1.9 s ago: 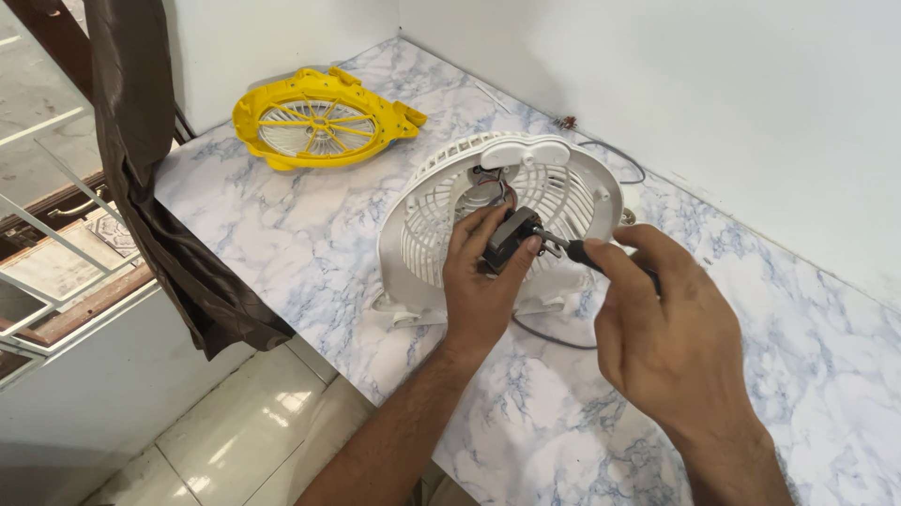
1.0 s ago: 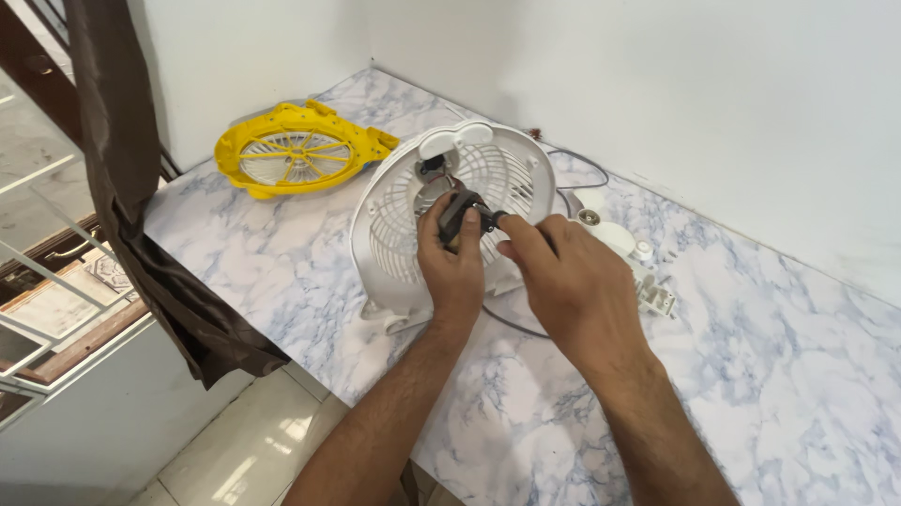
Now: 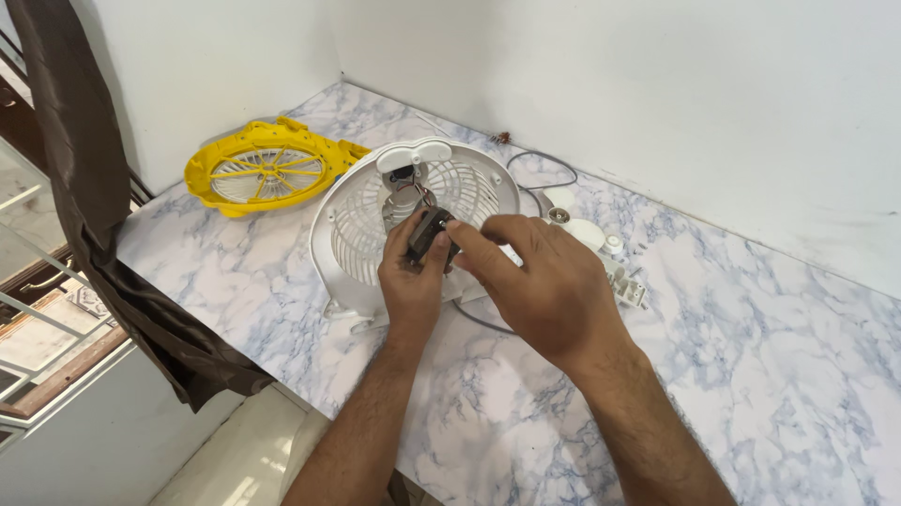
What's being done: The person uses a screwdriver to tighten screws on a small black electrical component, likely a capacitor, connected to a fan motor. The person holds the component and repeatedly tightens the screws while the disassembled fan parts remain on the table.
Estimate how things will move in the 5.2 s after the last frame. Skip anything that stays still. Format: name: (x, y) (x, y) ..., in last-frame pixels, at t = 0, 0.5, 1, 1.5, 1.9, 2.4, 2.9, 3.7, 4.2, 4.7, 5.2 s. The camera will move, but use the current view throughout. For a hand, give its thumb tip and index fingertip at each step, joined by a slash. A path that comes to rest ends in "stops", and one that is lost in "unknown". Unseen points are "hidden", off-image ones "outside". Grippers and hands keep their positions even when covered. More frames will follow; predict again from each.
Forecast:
black-handled screwdriver: (470, 240) (478, 235) (468, 224) (462, 218) (459, 220) (459, 221) (457, 219) hidden hidden hidden hidden
right hand: (461, 258)/(452, 223) (478, 246)/(450, 219) (465, 243)/(440, 206) (472, 233)/(477, 215) (471, 235)/(473, 218) (477, 234)/(472, 217) (493, 244)/(464, 224) (476, 238)/(450, 190) (475, 244)/(448, 208) (474, 240)/(446, 204) (461, 241)/(440, 204)

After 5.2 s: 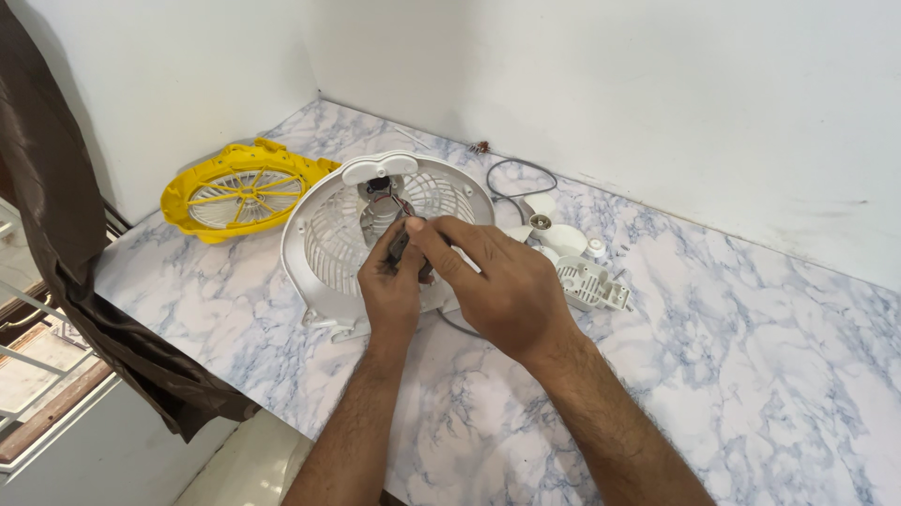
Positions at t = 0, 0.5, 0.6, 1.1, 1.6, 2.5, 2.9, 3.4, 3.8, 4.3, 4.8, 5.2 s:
black-handled screwdriver: hidden hidden hidden hidden hidden hidden (422, 237) (422, 244) (422, 249) (422, 256) (423, 248) (423, 245)
right hand: (439, 252)/(414, 217) (444, 255)/(417, 222) (448, 251)/(421, 220) (439, 252)/(422, 222) (445, 264)/(423, 236) (418, 246)/(422, 225) (433, 243)/(418, 210) (435, 265)/(410, 247) (427, 266)/(438, 258) (427, 272)/(426, 253) (442, 255)/(435, 247) (456, 265)/(437, 249)

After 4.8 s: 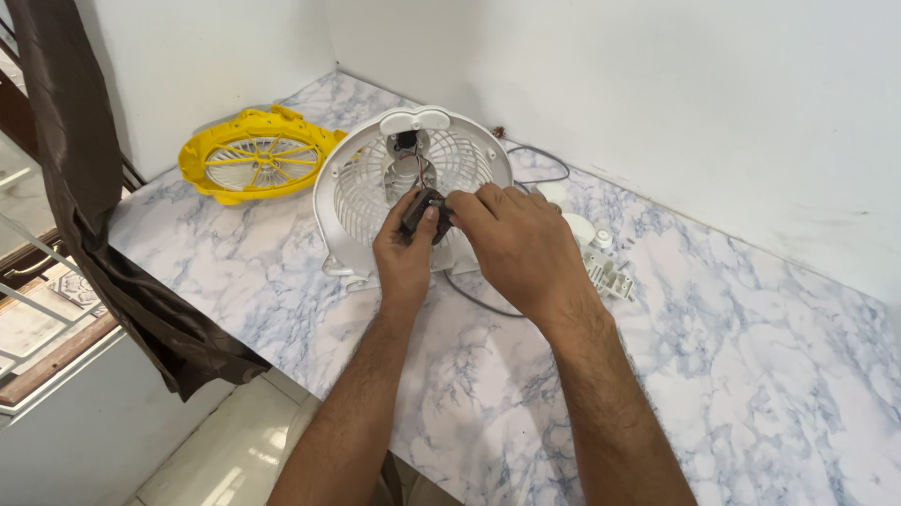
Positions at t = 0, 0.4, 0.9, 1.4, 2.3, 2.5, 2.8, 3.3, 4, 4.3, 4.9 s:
black-handled screwdriver: (448, 207) (447, 204) (455, 215) (468, 225) (470, 221) (474, 225) (467, 226) (476, 221) (476, 230) (465, 226) (476, 232)
right hand: (465, 215)/(459, 206) (477, 226)/(460, 209) (463, 236)/(478, 219) (467, 240)/(498, 247) (473, 226)/(484, 227) (482, 242)/(473, 212) (460, 235)/(469, 224) (489, 238)/(483, 227) (465, 241)/(468, 213) (456, 239)/(461, 220) (474, 239)/(464, 209)

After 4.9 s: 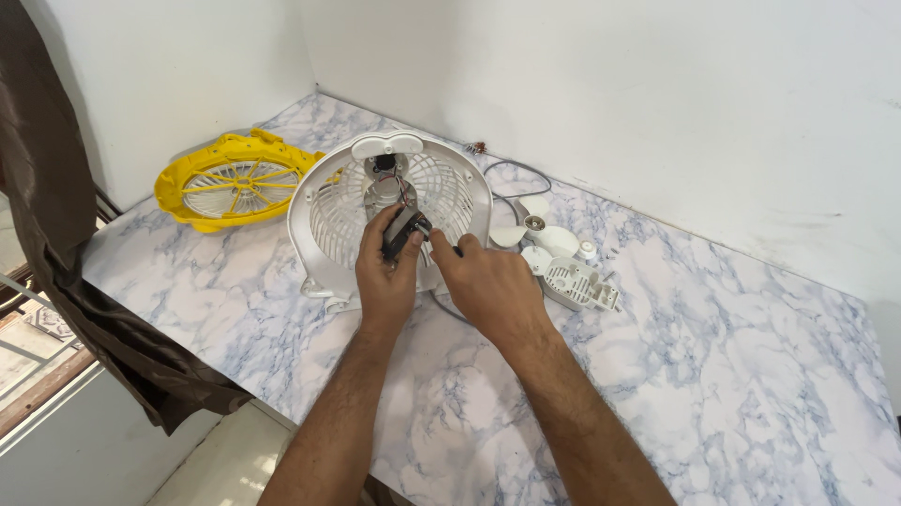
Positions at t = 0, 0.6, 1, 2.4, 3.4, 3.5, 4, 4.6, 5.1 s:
black-handled screwdriver: (456, 250) (452, 249) (437, 244) (459, 251) (461, 249) (464, 246) (472, 244) (442, 256) (443, 255)
right hand: (454, 258)/(443, 228) (443, 264)/(439, 227) (435, 258)/(430, 235) (436, 252)/(439, 223) (433, 253)/(442, 230) (437, 249)/(446, 225) (456, 244)/(469, 223) (444, 268)/(435, 230) (447, 266)/(440, 234)

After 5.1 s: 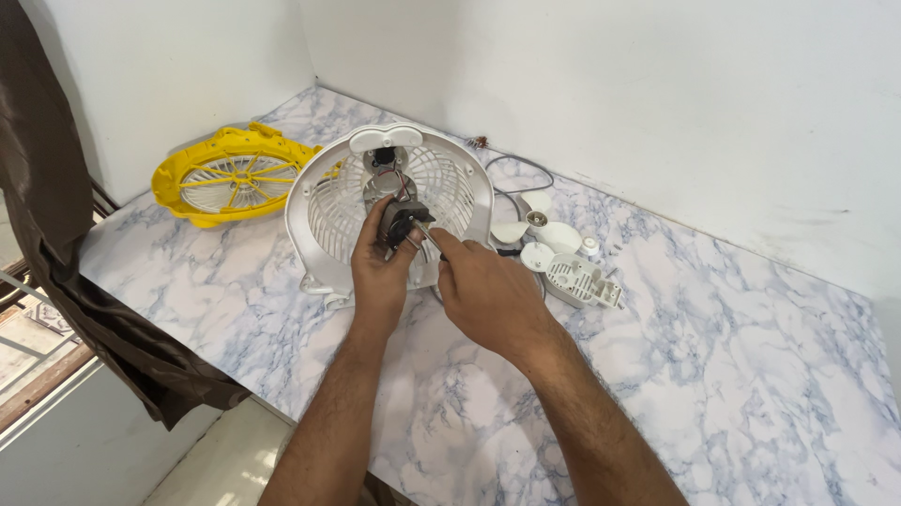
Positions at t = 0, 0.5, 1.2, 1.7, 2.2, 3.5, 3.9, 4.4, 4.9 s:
right hand: (446, 265)/(439, 231) (447, 267)/(434, 225) (455, 269)/(434, 226) (434, 255)/(428, 234) (427, 254)/(420, 224) (435, 256)/(436, 235) (452, 267)/(441, 226) (444, 249)/(431, 249) (451, 266)/(441, 225)

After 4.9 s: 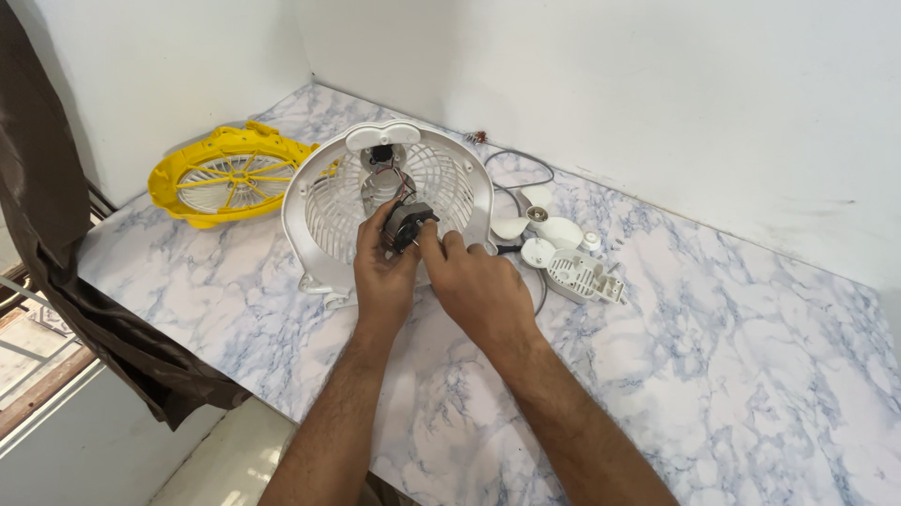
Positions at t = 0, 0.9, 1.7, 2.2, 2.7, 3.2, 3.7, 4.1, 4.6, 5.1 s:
small black fan motor: (408, 226) (417, 228) (424, 232) (428, 229) (423, 231) (422, 233) (422, 233) (422, 232) (425, 228) (421, 223)
black-handled screwdriver: (443, 247) (471, 253) (477, 245) (479, 247) (472, 253) (472, 253) (470, 254) (475, 251) (482, 240) (477, 248)
left hand: (420, 243)/(398, 202) (428, 251)/(410, 206) (429, 257)/(406, 200) (434, 257)/(400, 202) (431, 256)/(366, 191) (430, 258)/(362, 190) (428, 259)/(363, 187) (433, 257)/(397, 195) (426, 252)/(404, 199) (421, 246)/(397, 199)
right hand: (451, 264)/(440, 223) (432, 244)/(441, 242) (439, 240)/(467, 231) (446, 243)/(470, 232) (436, 258)/(441, 224) (439, 261)/(443, 225) (439, 260)/(458, 243) (443, 255)/(462, 245) (445, 230)/(467, 237) (438, 259)/(463, 236)

